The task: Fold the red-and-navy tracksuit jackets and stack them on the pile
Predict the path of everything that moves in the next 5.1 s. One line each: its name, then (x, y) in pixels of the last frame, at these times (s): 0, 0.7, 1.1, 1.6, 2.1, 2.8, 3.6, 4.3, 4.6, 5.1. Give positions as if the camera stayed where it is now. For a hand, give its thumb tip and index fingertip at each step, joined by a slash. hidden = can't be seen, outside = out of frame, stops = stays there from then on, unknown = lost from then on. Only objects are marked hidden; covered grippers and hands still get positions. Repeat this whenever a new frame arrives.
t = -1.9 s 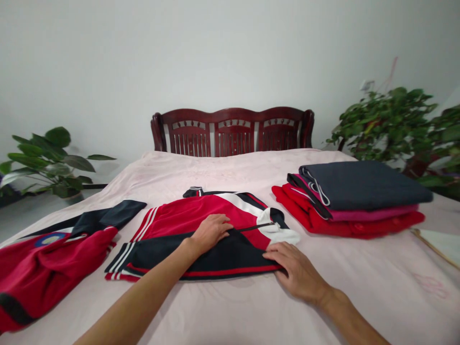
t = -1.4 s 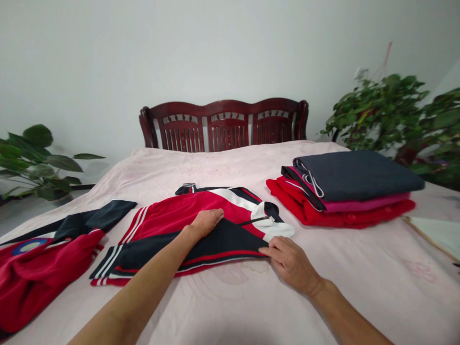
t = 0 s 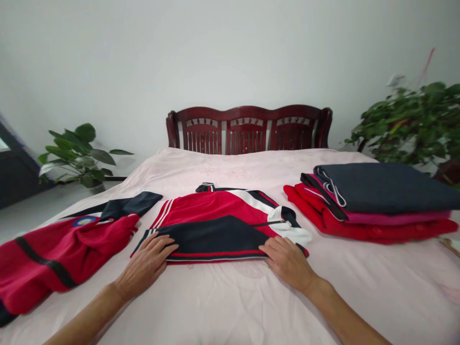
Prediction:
left hand: (164, 256)/(179, 247) (152, 236)/(160, 232) (148, 257)/(164, 253) (180, 241)/(183, 233) (178, 250)/(178, 232) (160, 243)/(156, 231) stops
right hand: (270, 253)/(260, 248) (271, 240)/(262, 240) (283, 254)/(269, 256) (258, 236)/(249, 227) (255, 248)/(253, 231) (286, 236)/(280, 233) stops

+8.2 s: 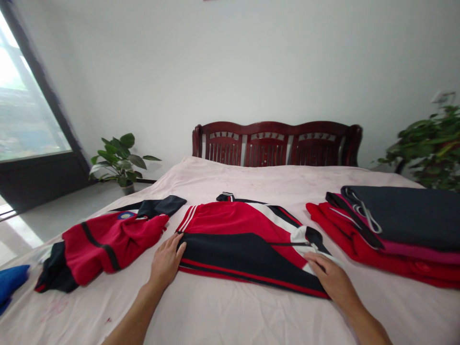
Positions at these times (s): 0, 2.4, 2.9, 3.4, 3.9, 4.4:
red, navy and white tracksuit jacket: (246, 244) (246, 246) (244, 261) (242, 264) stops
left hand: (183, 245)/(184, 234) (178, 240)/(173, 248) (166, 260)/(158, 265) (222, 237)/(220, 228) (209, 233)/(207, 223) (206, 233)/(204, 222)
right hand: (309, 260)/(304, 256) (298, 279)/(273, 266) (312, 308)/(284, 295) (226, 251)/(228, 234) (260, 237)/(261, 225) (267, 231)/(266, 221)

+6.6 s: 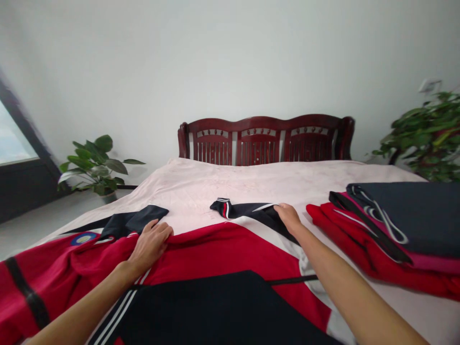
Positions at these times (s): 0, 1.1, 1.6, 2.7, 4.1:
red, navy and white tracksuit jacket: (229, 284) (234, 292) (235, 291) (240, 293) (233, 297)
left hand: (163, 240)/(171, 240) (173, 267)/(188, 256) (211, 258)/(217, 256) (257, 241)/(258, 233) (174, 276)/(180, 272)
right hand: (276, 206)/(274, 211) (284, 237)/(279, 227) (263, 225)/(258, 224) (284, 223)/(276, 226) (285, 241)/(282, 241)

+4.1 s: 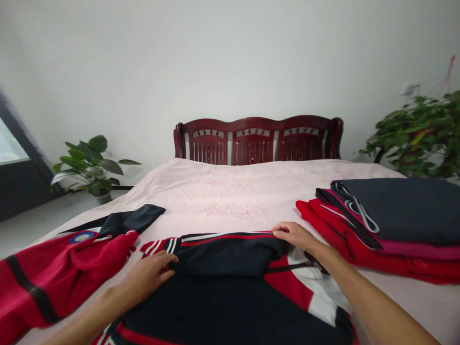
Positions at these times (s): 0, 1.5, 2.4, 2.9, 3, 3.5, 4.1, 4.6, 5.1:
red, navy and white tracksuit jacket: (226, 285) (223, 285) (226, 288) (226, 287) (224, 288) (222, 295) stops
left hand: (172, 268)/(177, 264) (259, 289)/(267, 277) (144, 254)/(149, 244) (142, 258)/(149, 252) (143, 258)/(150, 253) (158, 260)/(166, 253) (194, 282)/(197, 263) (192, 280)/(196, 263) (197, 323)/(214, 308)
right hand: (275, 233)/(272, 234) (281, 227)/(276, 229) (218, 261)/(215, 256) (171, 258)/(171, 257) (168, 258)/(168, 256) (261, 281)/(253, 275) (344, 334)/(326, 330) (355, 332)/(320, 307) (340, 308)/(321, 296)

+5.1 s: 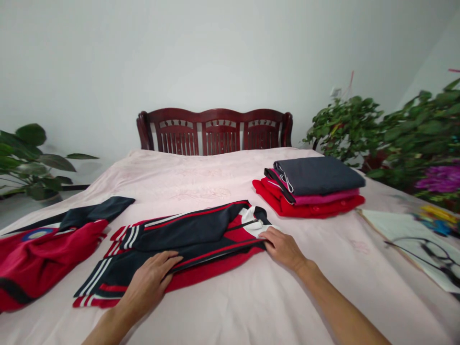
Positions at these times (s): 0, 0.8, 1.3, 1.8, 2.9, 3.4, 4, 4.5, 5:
left hand: (170, 271)/(184, 260) (160, 267)/(184, 256) (159, 284)/(189, 264) (233, 272)/(237, 269) (235, 280)/(241, 278) (213, 261)/(222, 246) (174, 247)/(179, 240) (205, 250)/(212, 233) (192, 260)/(199, 237)
right hand: (269, 240)/(259, 237) (267, 246)/(254, 242) (261, 246)/(245, 239) (240, 251)/(232, 248) (218, 228)/(218, 229) (243, 245)/(238, 234) (226, 230)/(213, 222) (228, 212)/(228, 203) (206, 228)/(208, 214)

